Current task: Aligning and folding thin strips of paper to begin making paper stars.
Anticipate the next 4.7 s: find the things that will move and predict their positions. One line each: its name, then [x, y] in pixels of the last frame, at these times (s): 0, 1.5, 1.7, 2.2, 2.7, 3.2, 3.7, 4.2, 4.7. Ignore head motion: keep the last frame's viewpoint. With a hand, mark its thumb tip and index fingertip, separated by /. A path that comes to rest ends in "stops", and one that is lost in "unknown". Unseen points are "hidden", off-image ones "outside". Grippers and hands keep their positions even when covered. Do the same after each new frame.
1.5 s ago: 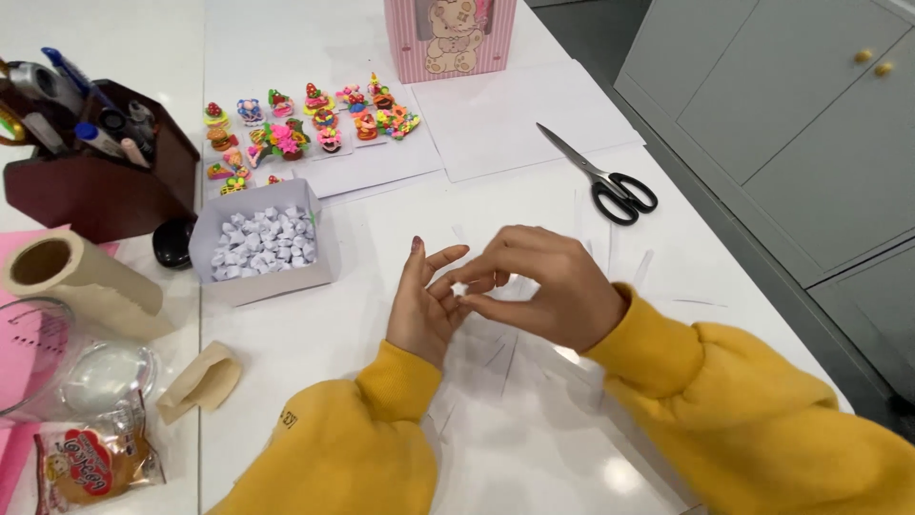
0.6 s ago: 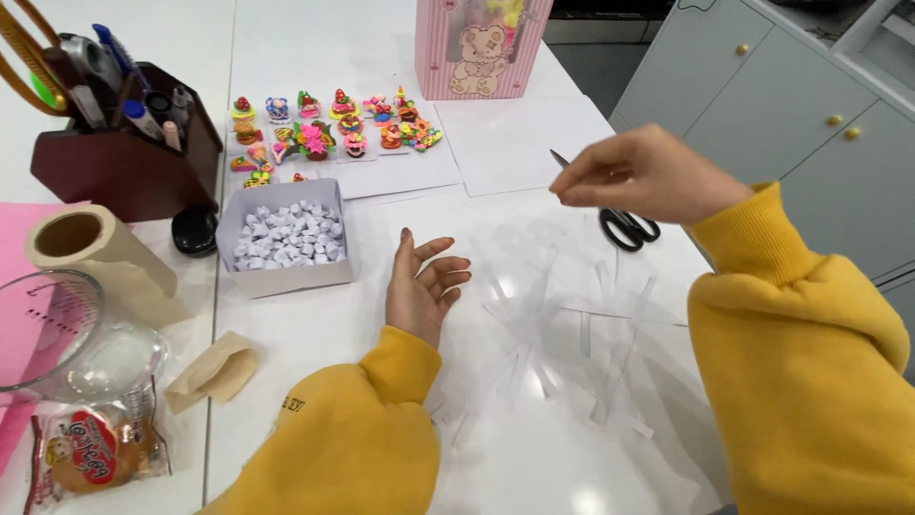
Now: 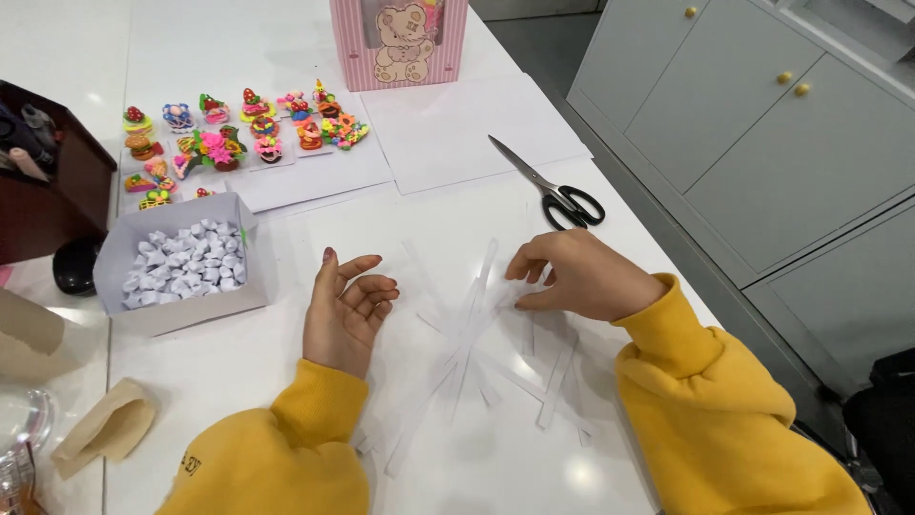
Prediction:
thin white paper strip: [535, 290] [454, 298] [449, 300] [445, 303] [439, 316] [497, 333] [526, 326] [508, 323] [560, 300]
left hand: [325, 252]/[373, 260] [459, 307]/[455, 296] [453, 304]/[452, 295] [446, 290]/[449, 294] [456, 291]/[457, 296] [453, 291]/[453, 292] [446, 288]/[457, 297] [455, 299]/[447, 282] [450, 296]/[440, 277]
right hand: [522, 309]/[513, 280] [464, 296]/[460, 281] [462, 297]/[453, 288] [459, 302]/[450, 298] [441, 327]/[436, 329] [466, 299]/[458, 295] [463, 303]/[466, 287] [457, 320]/[459, 291] [465, 297]/[464, 271]

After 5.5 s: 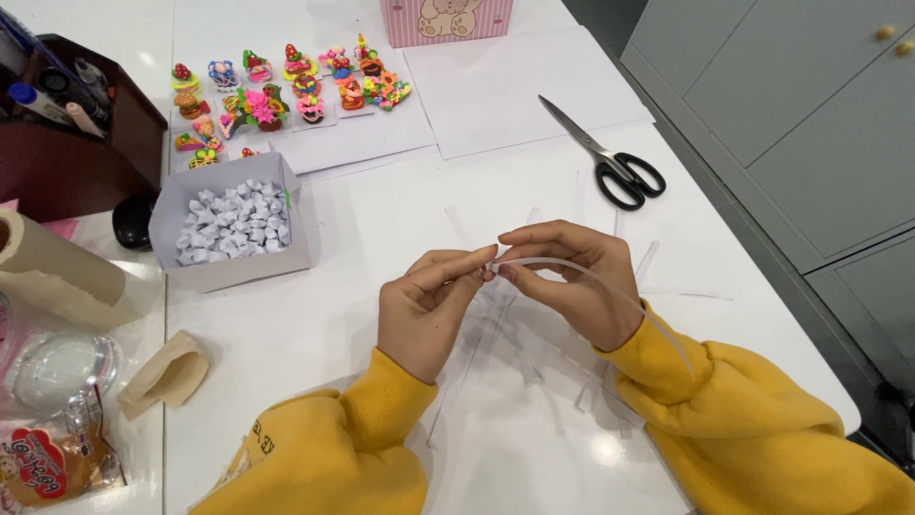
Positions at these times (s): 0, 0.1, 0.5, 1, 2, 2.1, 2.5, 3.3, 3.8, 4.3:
thin white paper strip: [600, 282] [608, 278] [616, 263] [597, 268] [599, 271] [596, 273] [595, 274] [594, 274] [588, 278] [584, 254]
left hand: [479, 274]/[491, 248] [483, 271]/[490, 245] [496, 270]/[490, 248] [484, 271]/[473, 252] [501, 283]/[494, 254] [498, 283]/[492, 252] [494, 277]/[490, 249] [494, 282]/[488, 256] [481, 282]/[494, 255] [492, 280]/[497, 256]

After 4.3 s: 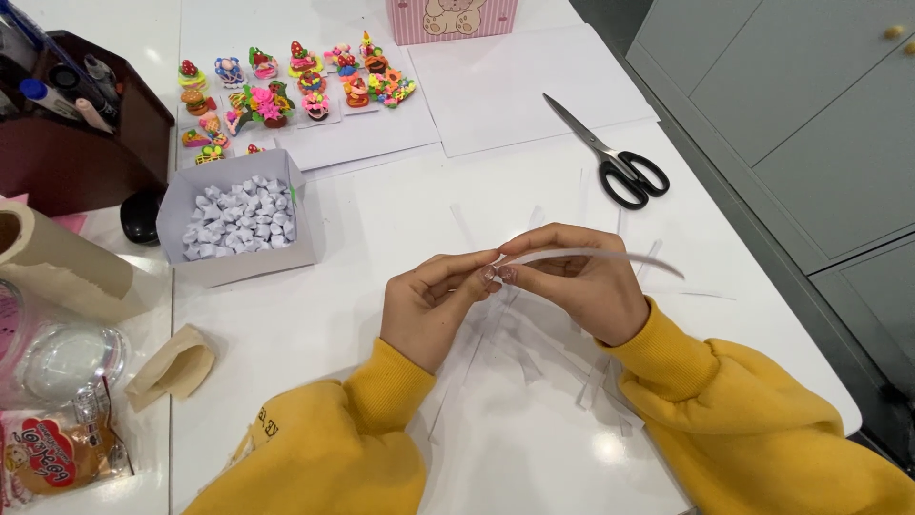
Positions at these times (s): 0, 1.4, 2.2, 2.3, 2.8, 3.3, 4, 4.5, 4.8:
thin white paper strip: [586, 252] [565, 270] [569, 266] [569, 266] [545, 264] [552, 262] [540, 264] stops
left hand: [495, 277]/[499, 253] [483, 271]/[476, 250] [488, 270]/[493, 246] [492, 269]/[495, 246] [478, 273]/[472, 252] [488, 277]/[481, 254] stops

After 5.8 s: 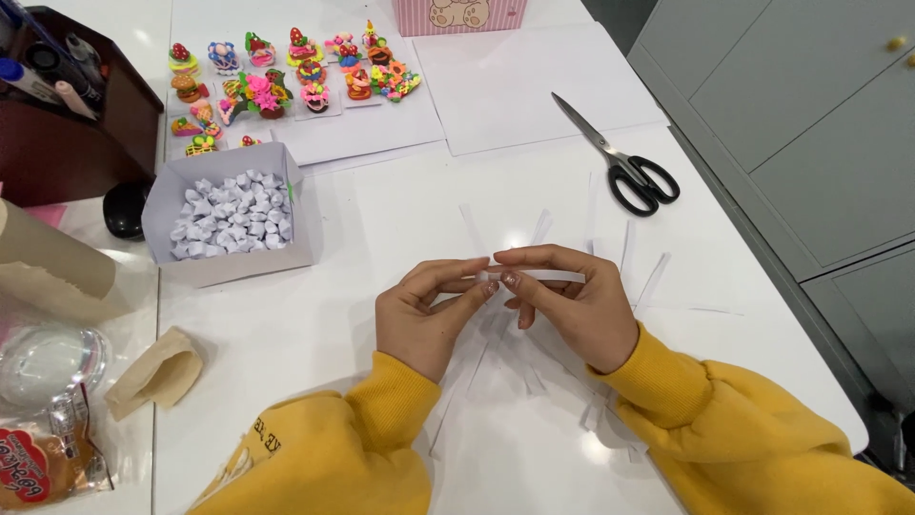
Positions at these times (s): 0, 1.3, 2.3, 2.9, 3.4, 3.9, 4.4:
thin white paper strip: [532, 273] [528, 270] [518, 276] [512, 271] [501, 272] [499, 271] [494, 276]

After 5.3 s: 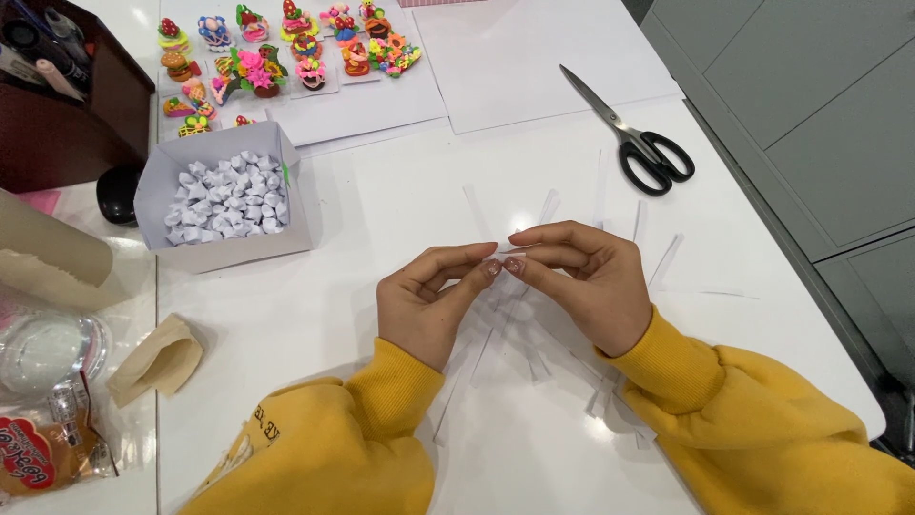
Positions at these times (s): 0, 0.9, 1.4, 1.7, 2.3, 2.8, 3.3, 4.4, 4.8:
right hand: [509, 269]/[511, 241] [513, 268]/[518, 236] [514, 264]/[512, 235] [506, 274]/[509, 247] [506, 273]/[511, 248] [507, 270]/[512, 246] [513, 270]/[516, 248] [500, 280]/[500, 262] [501, 276]/[499, 268]

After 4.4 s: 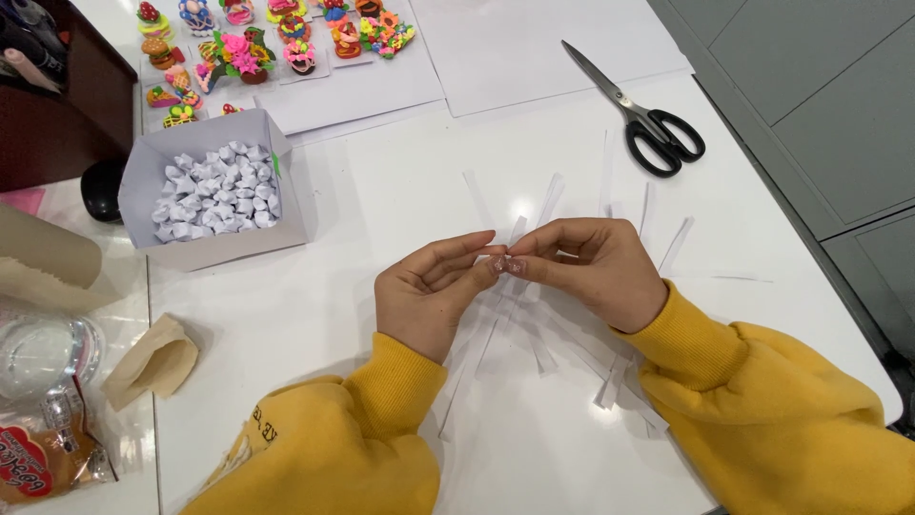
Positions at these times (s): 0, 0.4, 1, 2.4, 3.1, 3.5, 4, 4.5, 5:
thin white paper strip: [506, 259] [506, 260] [501, 258] [526, 273] [512, 260] stops
left hand: [510, 268]/[495, 235] [508, 268]/[493, 237] [510, 273]/[500, 243] [525, 284]/[530, 257] [516, 276]/[510, 242] [518, 277]/[512, 243] [521, 280]/[512, 245] stops
right hand: [503, 271]/[503, 252] [504, 267]/[501, 259] [515, 263]/[523, 254] [542, 280]/[537, 265] [526, 267]/[525, 249] [526, 262]/[521, 244] [527, 261]/[520, 248] [522, 260]/[518, 244] [519, 260]/[520, 246]

